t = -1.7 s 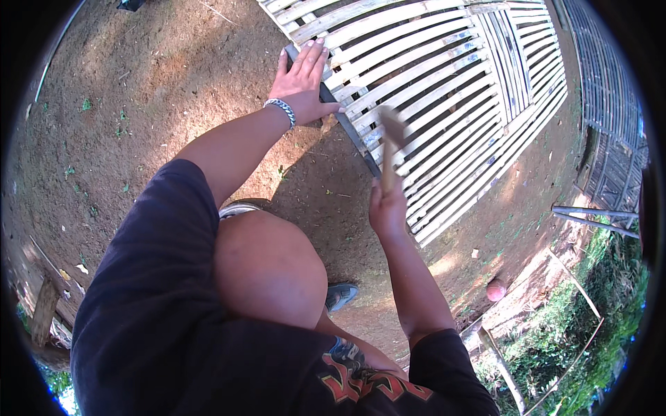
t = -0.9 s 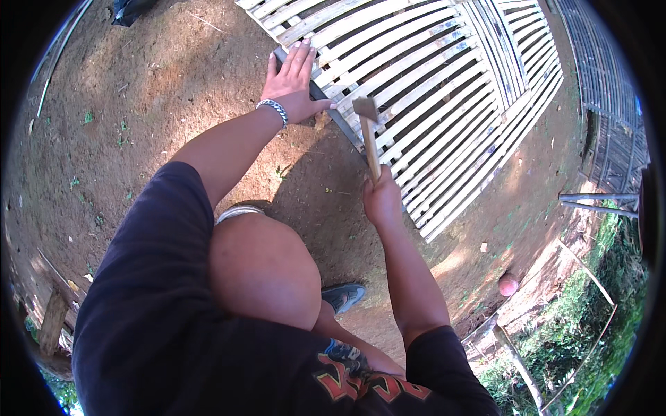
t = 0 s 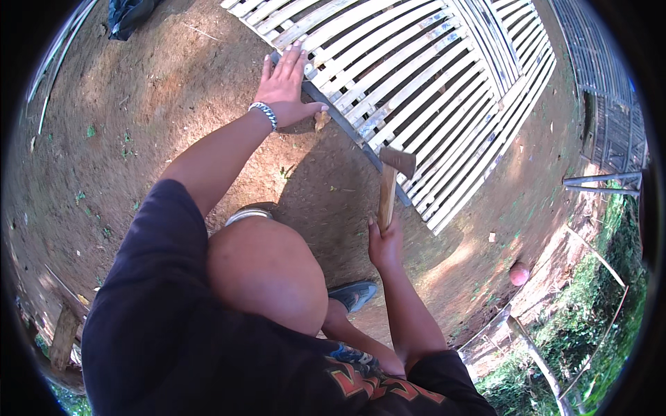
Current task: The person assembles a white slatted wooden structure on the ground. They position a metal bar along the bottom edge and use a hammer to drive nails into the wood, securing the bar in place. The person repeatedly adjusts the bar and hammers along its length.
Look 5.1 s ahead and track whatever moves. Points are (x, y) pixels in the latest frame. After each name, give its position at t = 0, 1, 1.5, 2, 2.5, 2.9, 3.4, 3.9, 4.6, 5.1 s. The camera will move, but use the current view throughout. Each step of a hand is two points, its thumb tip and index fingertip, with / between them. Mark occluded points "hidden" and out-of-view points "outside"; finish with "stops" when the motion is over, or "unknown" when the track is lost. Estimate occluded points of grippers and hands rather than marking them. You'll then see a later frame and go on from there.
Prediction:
wooden-handled hatchet hammer: (389, 184) (358, 203) (373, 88) (383, 102) (352, 108) (357, 112) (358, 96) (354, 115) (359, 116) (366, 101)
left hand: (322, 105)/(302, 51) (309, 131)/(312, 81) (310, 132)/(317, 85) (310, 133)/(317, 87) (309, 140)/(327, 95) (308, 140)/(328, 96) unknown
right hand: (370, 220)/(380, 215) (349, 240)/(359, 230) (357, 135)/(371, 114) (364, 146)/(378, 127) (359, 156)/(369, 139) (367, 155)/(376, 138) (379, 145)/(384, 123) (381, 157)/(385, 143) (379, 153)/(388, 139) (377, 151)/(388, 137)

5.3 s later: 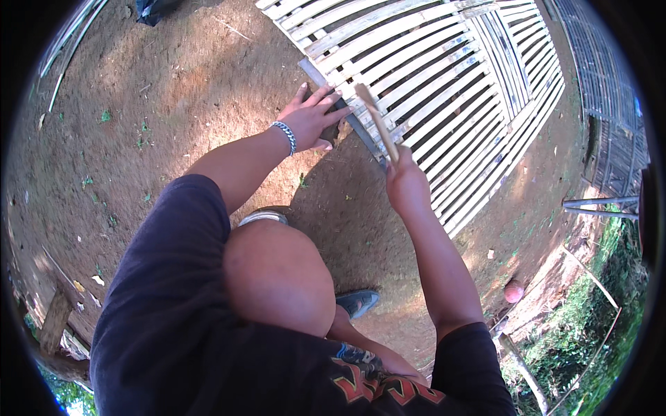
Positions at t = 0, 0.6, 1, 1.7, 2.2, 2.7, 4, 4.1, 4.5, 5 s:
wooden-handled hatchet hammer: (376, 119) (391, 122) (399, 107) (390, 117) (413, 138) (386, 137) (366, 103) (368, 87) (385, 97) (374, 124)
left hand: (326, 148)/(350, 108) (325, 150)/(348, 110) (326, 147)/(349, 108) (327, 146)/(350, 106) (326, 150)/(350, 110) (326, 148)/(349, 107) (329, 144)/(342, 97) stops
right hand: (391, 165)/(400, 154) (390, 166)/(403, 157) (389, 158)/(403, 148) (386, 160)/(398, 156) (388, 167)/(401, 161) (383, 179)/(393, 171) (384, 155)/(391, 136) (384, 146)/(392, 127) (389, 149)/(398, 135) (380, 165)/(392, 155)

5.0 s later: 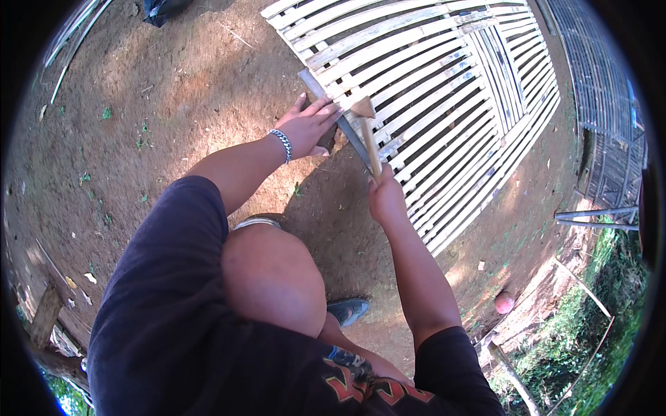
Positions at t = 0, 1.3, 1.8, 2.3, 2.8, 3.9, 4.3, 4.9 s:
wooden-handled hatchet hammer: (368, 134) (386, 92) (360, 101) (353, 92) (364, 104) (374, 99) (380, 103) (367, 143)
left hand: (325, 153)/(340, 108) (322, 144)/(331, 97) (318, 145)/(332, 98) (321, 141)/(331, 95) (319, 121)/(328, 82) (315, 117)/(329, 83) stops
right hand: (374, 175)/(385, 166) (371, 142)/(385, 128) (364, 150)/(374, 135) (366, 144)/(376, 126) (374, 153)/(382, 134) (377, 152)/(386, 140) (365, 151)/(378, 138) (369, 189)/(378, 178)

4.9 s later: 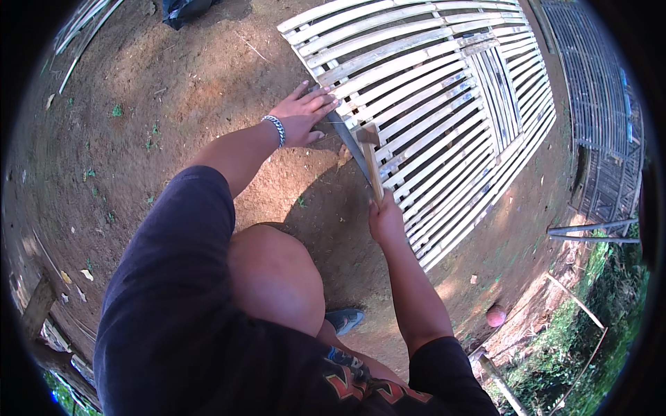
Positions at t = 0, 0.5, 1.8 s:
wooden-handled hatchet hammer: (371, 159) (351, 248) (350, 247)
left hand: (321, 134)/(339, 100) (300, 92)/(292, 72) (300, 32)/(294, 51)
right hand: (371, 203)/(381, 194) (360, 267)/(378, 262) (384, 226)/(392, 223)

